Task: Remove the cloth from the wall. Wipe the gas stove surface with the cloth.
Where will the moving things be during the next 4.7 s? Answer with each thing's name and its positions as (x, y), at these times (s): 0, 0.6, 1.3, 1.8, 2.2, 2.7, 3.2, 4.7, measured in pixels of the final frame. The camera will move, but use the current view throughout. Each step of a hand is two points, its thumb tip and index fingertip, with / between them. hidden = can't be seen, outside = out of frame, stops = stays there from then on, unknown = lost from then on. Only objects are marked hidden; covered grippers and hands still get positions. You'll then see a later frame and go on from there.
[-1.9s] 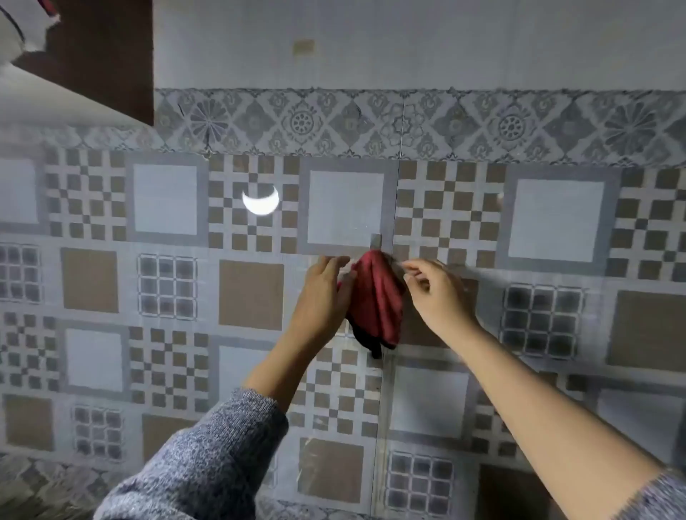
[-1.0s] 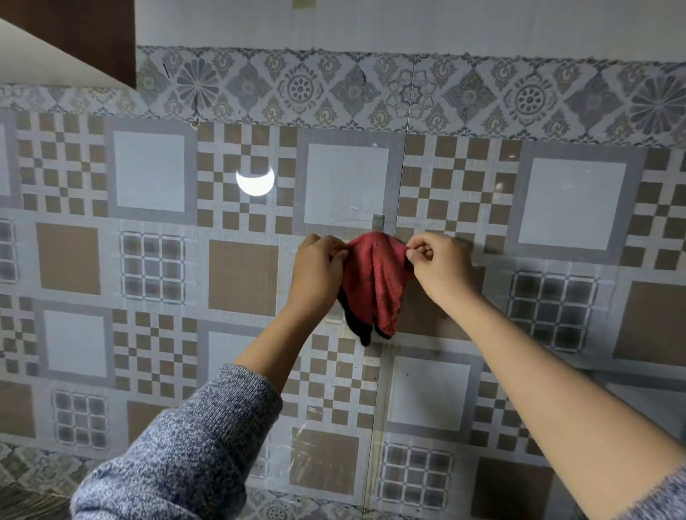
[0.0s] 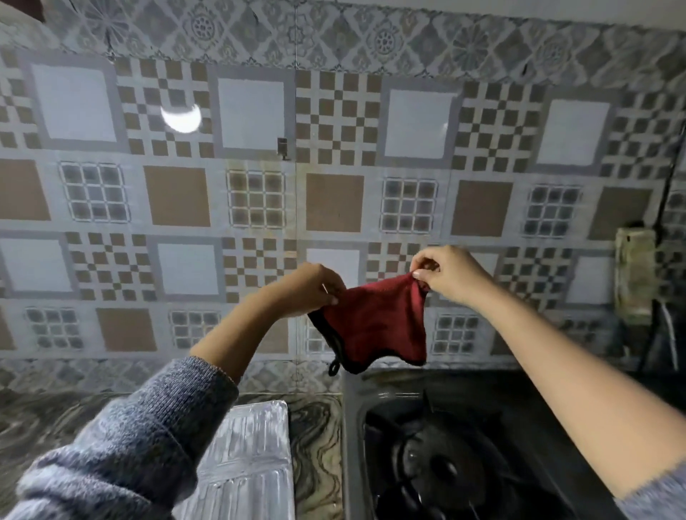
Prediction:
red cloth with black trim: (375, 322) (392, 353) (372, 383) (377, 375) (407, 378) (398, 385) (425, 381) (557, 387)
left hand: (332, 295)/(344, 290) (357, 348)/(366, 343) (364, 410)/(342, 385) (360, 409)/(341, 382) (365, 398)/(344, 376) (362, 387)/(350, 368) (378, 377)/(362, 365) (502, 377)/(486, 366)
right hand: (412, 270)/(407, 274) (420, 326)/(417, 331) (364, 392)/(349, 375) (367, 378)/(361, 362) (405, 369)/(385, 357) (383, 376)/(363, 364) (400, 365)/(391, 361) (532, 366)/(516, 359)

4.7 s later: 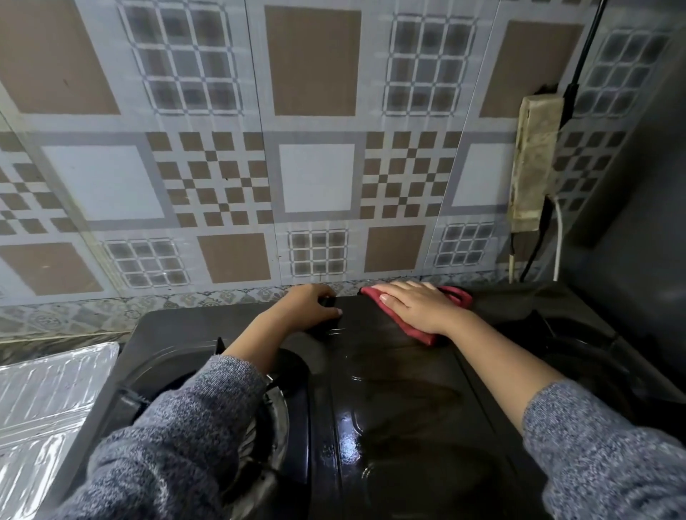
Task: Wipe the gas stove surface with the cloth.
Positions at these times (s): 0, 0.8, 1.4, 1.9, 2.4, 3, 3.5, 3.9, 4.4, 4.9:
red cloth with black trim: (413, 313) (468, 305) (506, 300) (542, 300) (541, 297) (532, 296) (529, 296) (517, 299) (513, 300) (474, 301)
left hand: (342, 310)/(335, 294) (397, 304)/(388, 289) (431, 302)/(419, 288) (443, 300)/(433, 286) (445, 298)/(434, 287) (444, 300)/(432, 286) (443, 300)/(430, 284) (441, 302)/(431, 284) (420, 313)/(409, 287) (391, 320)/(383, 290)
right hand: (383, 293)/(375, 282) (439, 292)/(427, 280) (481, 286)/(469, 278) (521, 285)/(503, 273) (517, 287)/(514, 272) (528, 298)/(506, 280) (528, 293)/(518, 276) (521, 303)/(502, 281) (506, 297)/(505, 275) (475, 300)/(465, 276)

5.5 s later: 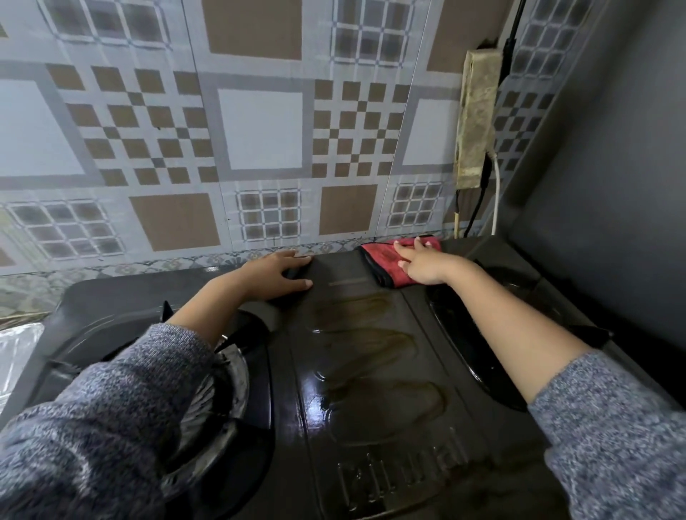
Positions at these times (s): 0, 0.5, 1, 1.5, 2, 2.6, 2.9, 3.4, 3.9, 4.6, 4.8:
red cloth with black trim: (400, 262) (371, 274) (343, 292) (314, 299) (330, 304) (361, 307) (392, 315) (363, 319) (341, 327) (389, 324) (420, 344)
left hand: (312, 282)/(311, 255) (285, 290)/(287, 260) (262, 300)/(266, 266) (263, 300)/(265, 266) (264, 301)/(266, 266) (265, 298)/(266, 265) (269, 298)/(269, 266) (268, 301)/(267, 266) (269, 298)/(264, 267) (280, 299)/(270, 272) (292, 299)/(283, 271)
right hand: (400, 262)/(397, 241) (359, 280)/(367, 258) (322, 293)/(341, 272) (296, 302)/(309, 268) (291, 300)/(293, 272) (316, 294)/(332, 269) (348, 293)/(372, 275) (319, 294)/(342, 275) (287, 310)/(305, 284) (342, 313)/(352, 285) (371, 322)/(393, 299)

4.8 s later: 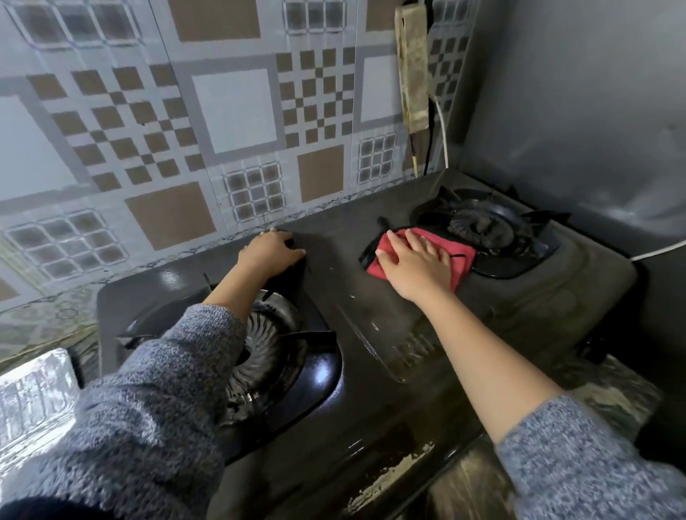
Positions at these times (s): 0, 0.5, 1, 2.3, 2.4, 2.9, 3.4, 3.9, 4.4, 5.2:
red cloth with black trim: (420, 256) (376, 285) (418, 271) (458, 312) (477, 301) (487, 330) (447, 373) (506, 365) (583, 297) (583, 258)
left hand: (307, 251)/(289, 233) (312, 252)/(295, 233) (337, 253)/(322, 250) (359, 281)/(348, 254) (366, 284)/(355, 255) (379, 304)/(370, 270) (377, 309)/(366, 275) (385, 305)/(370, 282) (429, 291)/(404, 273) (440, 280)/(412, 260)
right hand: (379, 249)/(389, 230) (331, 276)/(338, 250) (377, 269)/(374, 244) (421, 312)/(409, 281) (439, 296)/(433, 268) (439, 315)/(448, 285) (400, 367)/(396, 327) (480, 368)/(454, 333) (558, 296)/(540, 275) (567, 242)/(553, 222)

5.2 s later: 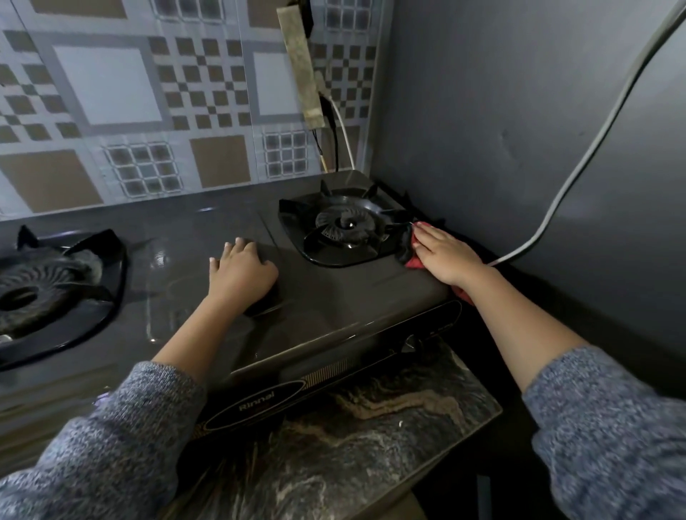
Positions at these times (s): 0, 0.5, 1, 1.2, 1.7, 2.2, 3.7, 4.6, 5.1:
red cloth with black trim: (434, 259) (448, 279) (383, 308) (339, 322) (320, 330) (324, 331) (220, 371) (116, 411) (38, 438)
left hand: (267, 261)/(254, 242) (263, 268)/(250, 244) (237, 285)/(231, 257) (226, 288)/(220, 262) (216, 296)/(209, 279) (249, 334)/(241, 307) (158, 436)/(113, 355) outside outside
right hand: (415, 241)/(413, 223) (431, 251)/(434, 235) (361, 285)/(373, 267) (316, 299)/(331, 276) (300, 305)/(314, 279) (297, 308)/(288, 288) (165, 369)/(170, 335) (40, 412)/(74, 362) outside

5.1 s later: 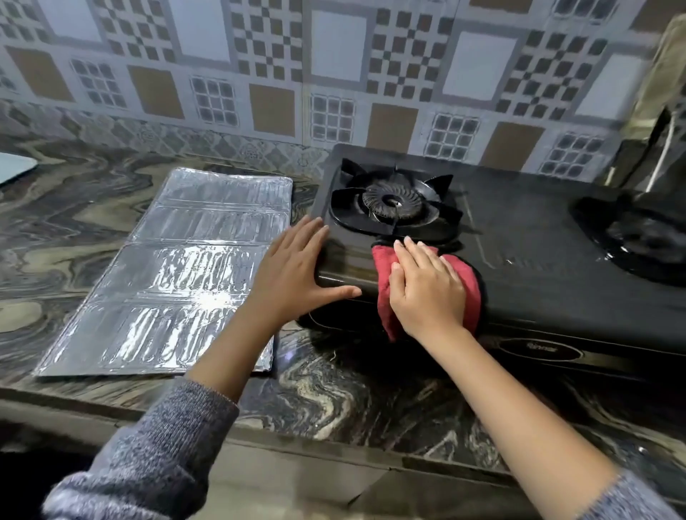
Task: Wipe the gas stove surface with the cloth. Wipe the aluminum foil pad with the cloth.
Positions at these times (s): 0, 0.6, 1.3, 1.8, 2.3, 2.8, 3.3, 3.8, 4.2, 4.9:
red cloth with black trim: (426, 288) (384, 275) (342, 271) (388, 286) (448, 305) (494, 316) (555, 330) (582, 330) (479, 293) (243, 160)
left hand: (362, 292)/(329, 219) (322, 303)/(289, 274) (320, 311)/(290, 288) (322, 309)/(291, 288) (321, 310)/(289, 292) (320, 310)/(287, 295) (318, 308)/(285, 297) (312, 319)/(293, 304) (238, 284)/(221, 269) (133, 195)/(137, 191)
right hand: (398, 266)/(399, 241) (340, 263)/(341, 233) (287, 282)/(272, 255) (348, 299)/(330, 264) (410, 307)/(402, 269) (459, 315)/(456, 277) (518, 328)/(519, 286) (579, 304)/(571, 282) (474, 250)/(469, 229) (246, 126)/(253, 117)

